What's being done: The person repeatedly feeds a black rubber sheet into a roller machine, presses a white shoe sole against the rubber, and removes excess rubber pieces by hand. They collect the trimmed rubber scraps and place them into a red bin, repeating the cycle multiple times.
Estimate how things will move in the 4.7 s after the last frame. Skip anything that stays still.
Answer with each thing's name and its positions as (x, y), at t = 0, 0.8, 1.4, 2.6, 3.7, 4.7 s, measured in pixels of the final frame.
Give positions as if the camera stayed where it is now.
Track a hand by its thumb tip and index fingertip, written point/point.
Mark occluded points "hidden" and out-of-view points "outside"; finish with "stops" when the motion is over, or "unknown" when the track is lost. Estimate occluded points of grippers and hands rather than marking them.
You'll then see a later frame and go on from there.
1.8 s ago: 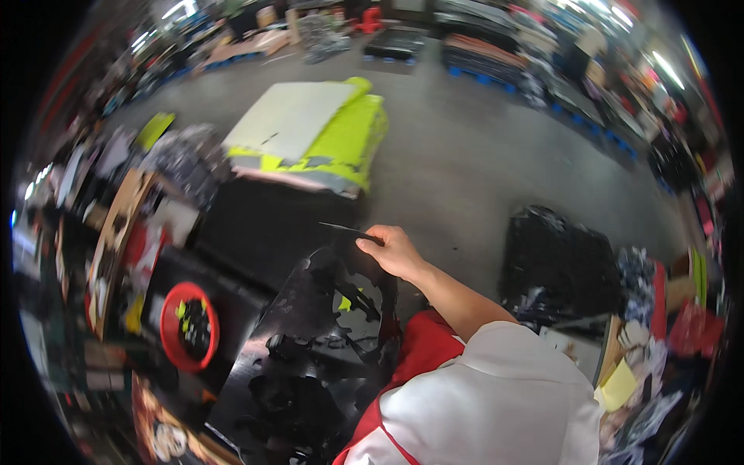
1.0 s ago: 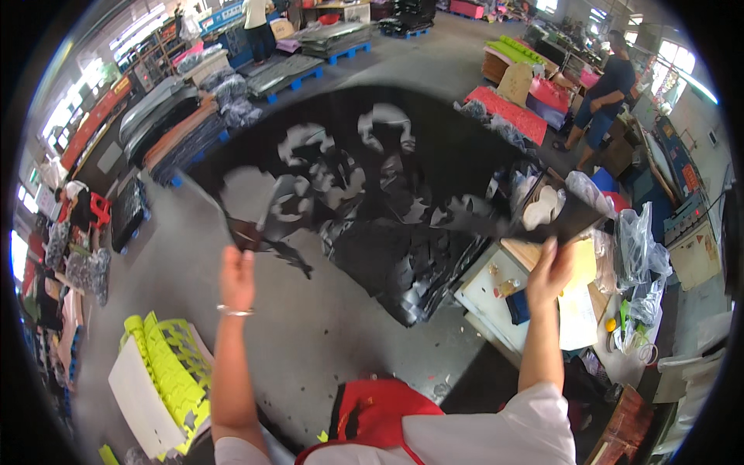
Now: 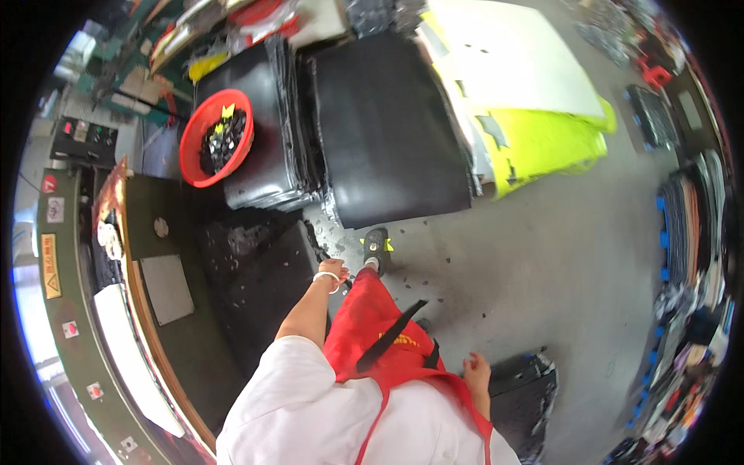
large glossy black rubber sheet: (389, 130) (385, 141) (402, 131) (120, 375) (121, 346) (134, 369)
white sole-shaped cutting die: (109, 238) (109, 238) (109, 238) (109, 238) (105, 241) (90, 298)
left hand: (343, 259)/(343, 259) (350, 210)/(345, 225) (436, 190)/(428, 190) (132, 423)/(132, 420) (159, 383)/(152, 382) (183, 416)/(177, 419)
right hand: (463, 362)/(469, 355) (449, 344)/(453, 339) (462, 305)/(462, 310) (142, 279)/(163, 281) (146, 240)/(124, 220) (96, 267)/(104, 260)

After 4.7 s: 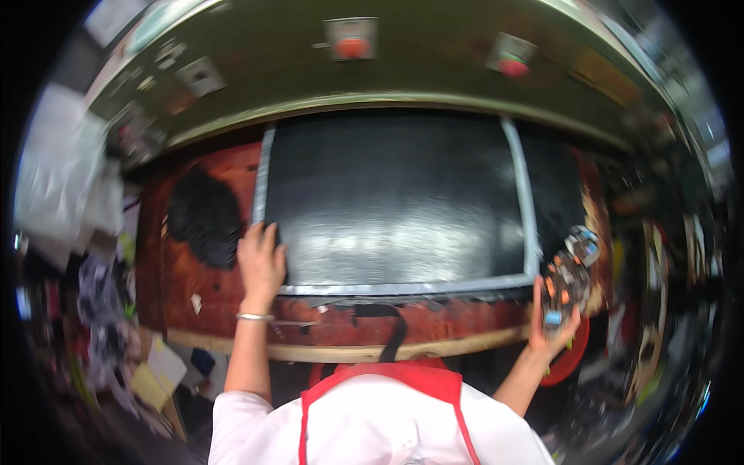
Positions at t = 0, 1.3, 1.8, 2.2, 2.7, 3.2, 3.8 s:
large glossy black rubber sheet: (393, 200) (383, 150) (385, 142) (386, 136) (379, 168) (361, 181) (382, 152)
white sole-shaped cutting die: (567, 279) (301, 110) (301, 110) (301, 110) (294, 147) (330, 158) (349, 137)
worn red-brown sliding wooden board: (372, 250) (347, 208) (347, 174) (347, 182) (327, 211) (321, 230) (336, 206)
left hand: (284, 247)/(275, 225) (289, 212)/(280, 195) (296, 181)/(295, 178) (301, 203)/(300, 203) (285, 204)/(281, 186) (292, 258)/(284, 233) (284, 197)/(280, 179)
right hand: (579, 306)/(568, 274) (497, 87)/(540, 87) (451, 128)/(481, 108) (366, 281)/(363, 270) (305, 208)/(322, 152) (370, 239)/(397, 189) (361, 191)/(389, 136)

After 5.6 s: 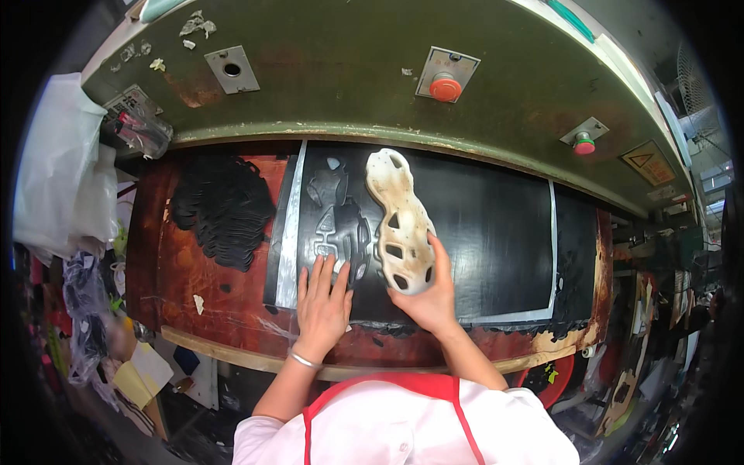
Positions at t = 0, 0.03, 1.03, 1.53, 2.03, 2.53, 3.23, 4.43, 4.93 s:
large glossy black rubber sheet: (428, 232) (428, 232) (428, 200) (431, 165) (431, 165) (417, 220) (392, 222) stops
white sole-shaped cutting die: (400, 221) (402, 224) (447, 194) (445, 179) (444, 164) (444, 198) (520, 265) hidden (480, 169)
worn red-brown sliding wooden board: (372, 262) (372, 262) (399, 235) (410, 211) (415, 217) (398, 247) (372, 262) (372, 262) (426, 220)
left hand: (348, 292)/(346, 264) (346, 297)/(344, 268) (334, 237)/(336, 215) (348, 219)/(351, 209) (351, 244)/(352, 242) (376, 268)/(380, 244) (362, 322)/(376, 297) (372, 221)/(374, 212) (373, 240)/(368, 244)
right hand: (394, 285)/(430, 232) (399, 290)/(436, 235) (459, 208)/(509, 177) (547, 143)/(590, 157) (466, 264)/(466, 261) (431, 249)/(467, 202) (495, 335)/(544, 293) (551, 140)/(596, 155) (479, 257)/(480, 253)

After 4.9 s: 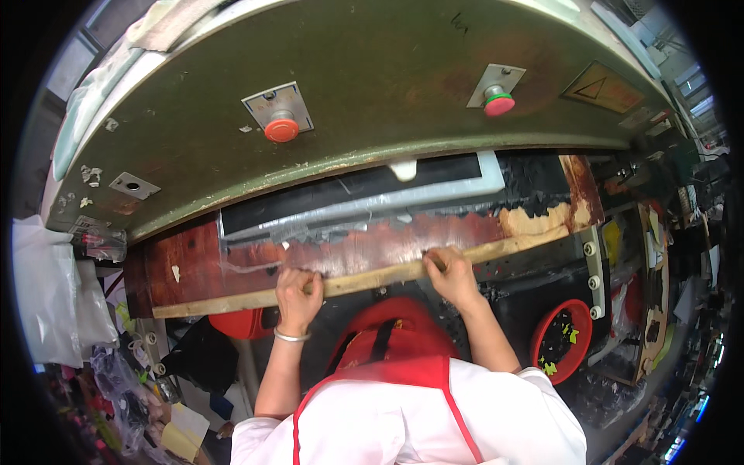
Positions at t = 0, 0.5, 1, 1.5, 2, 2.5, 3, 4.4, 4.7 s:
large glossy black rubber sheet: (349, 191) (360, 242) (357, 263) (357, 263) (348, 220) (344, 196) (344, 196) (403, 302) (413, 308)
white sole-shaped cutting die: (403, 170) (416, 203) (472, 272) (463, 238) (444, 185) (432, 167) (432, 167) (569, 299) (569, 304)
worn red-brown sliding wooden board: (366, 238) (355, 270) (368, 292) (368, 292) (373, 254) (367, 237) (365, 243) (392, 276) (392, 276)
left hand: (315, 278)/(312, 282) (343, 309)/(342, 302) (378, 341)/(386, 320) (376, 328)/(385, 307) (336, 261)/(343, 241) (321, 258)/(322, 248) (336, 288)/(335, 284) (424, 370)/(431, 351) (468, 361)/(491, 352)
right hand: (428, 263)/(429, 258) (406, 258)/(427, 206) (455, 340)/(496, 292) (454, 292)/(489, 252) (454, 178)/(504, 150) (458, 125)/(518, 111) (415, 276)/(420, 263) (544, 330)/(576, 308) (537, 333)/(556, 321)

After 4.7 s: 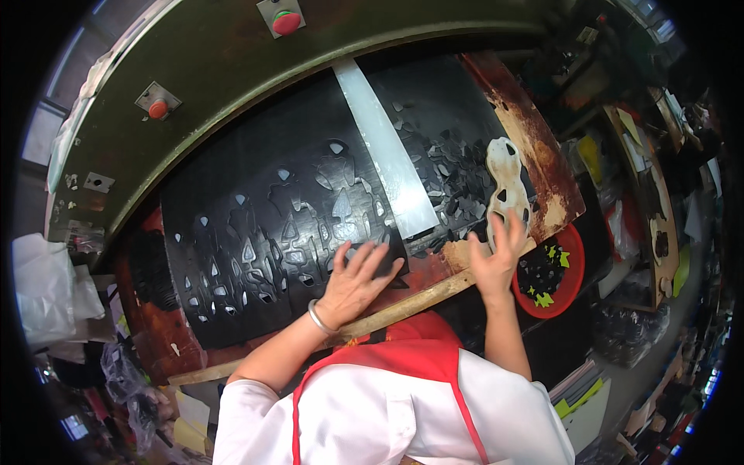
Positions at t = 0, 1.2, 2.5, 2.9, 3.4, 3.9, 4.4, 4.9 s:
large glossy black rubber sheet: (279, 215) (275, 218) (288, 206) (291, 203) (289, 212) (302, 200) (292, 217) (313, 196)
bunch of black rubber cut-outs: hidden (336, 234) (288, 208) (178, 102) (275, 246) (138, 140) (246, 261) (158, 218)
left hand: (381, 279)/(400, 262) (335, 294)/(337, 274) (226, 223)/(233, 220) (94, 130)/(103, 129) (274, 320)/(266, 305) (58, 190)/(65, 187) (237, 335)/(227, 323) (76, 271)/(85, 260)
right hand: (472, 239)/(491, 219) (354, 295)/(344, 292) (321, 287)/(310, 285) (344, 274)/(330, 275) (301, 321)/(291, 306) (313, 296)/(301, 300) (269, 341)/(265, 327) (286, 313)/(290, 312)

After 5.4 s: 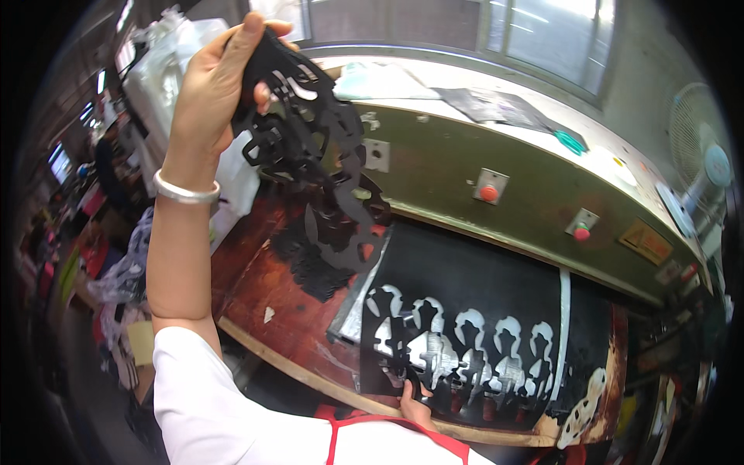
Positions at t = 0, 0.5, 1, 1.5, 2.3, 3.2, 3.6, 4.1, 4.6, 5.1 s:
large glossy black rubber sheet: (465, 320) (468, 314) (460, 317) (460, 317) (454, 334) (438, 329) (441, 333) (455, 345) (460, 321) (471, 317)
white sole-shaped cutting die: (584, 409) (584, 409) (584, 409) (584, 409) (584, 409) (588, 406) (582, 409) (580, 390) (420, 282) (421, 260)
worn red-brown sliding wooden board: (418, 325) (418, 325) (418, 325) (418, 325) (418, 325) (418, 325) (418, 325) (418, 325) (418, 325) (409, 300)
bunch of black rubber cut-outs: (316, 145) (278, 216) (281, 246) (272, 270) stops
left hand: (249, 26)/(284, 39) (251, 171)/(263, 167) (236, 191)/(246, 188) (271, 274)/(278, 263) (346, 349)/(341, 332) (339, 296)/(334, 284) (338, 297)/(333, 285) (359, 314)/(353, 302) (375, 319)/(374, 303) (387, 284)/(386, 271)
right hand: (404, 382)/(404, 384) (402, 423)/(398, 417) (408, 385)/(397, 368) (482, 374)/(474, 366) (552, 407)/(552, 408) (564, 430)/(589, 419) (587, 436)/(574, 410) (586, 412)/(582, 393) (410, 329)/(435, 299) (408, 324)/(421, 302)

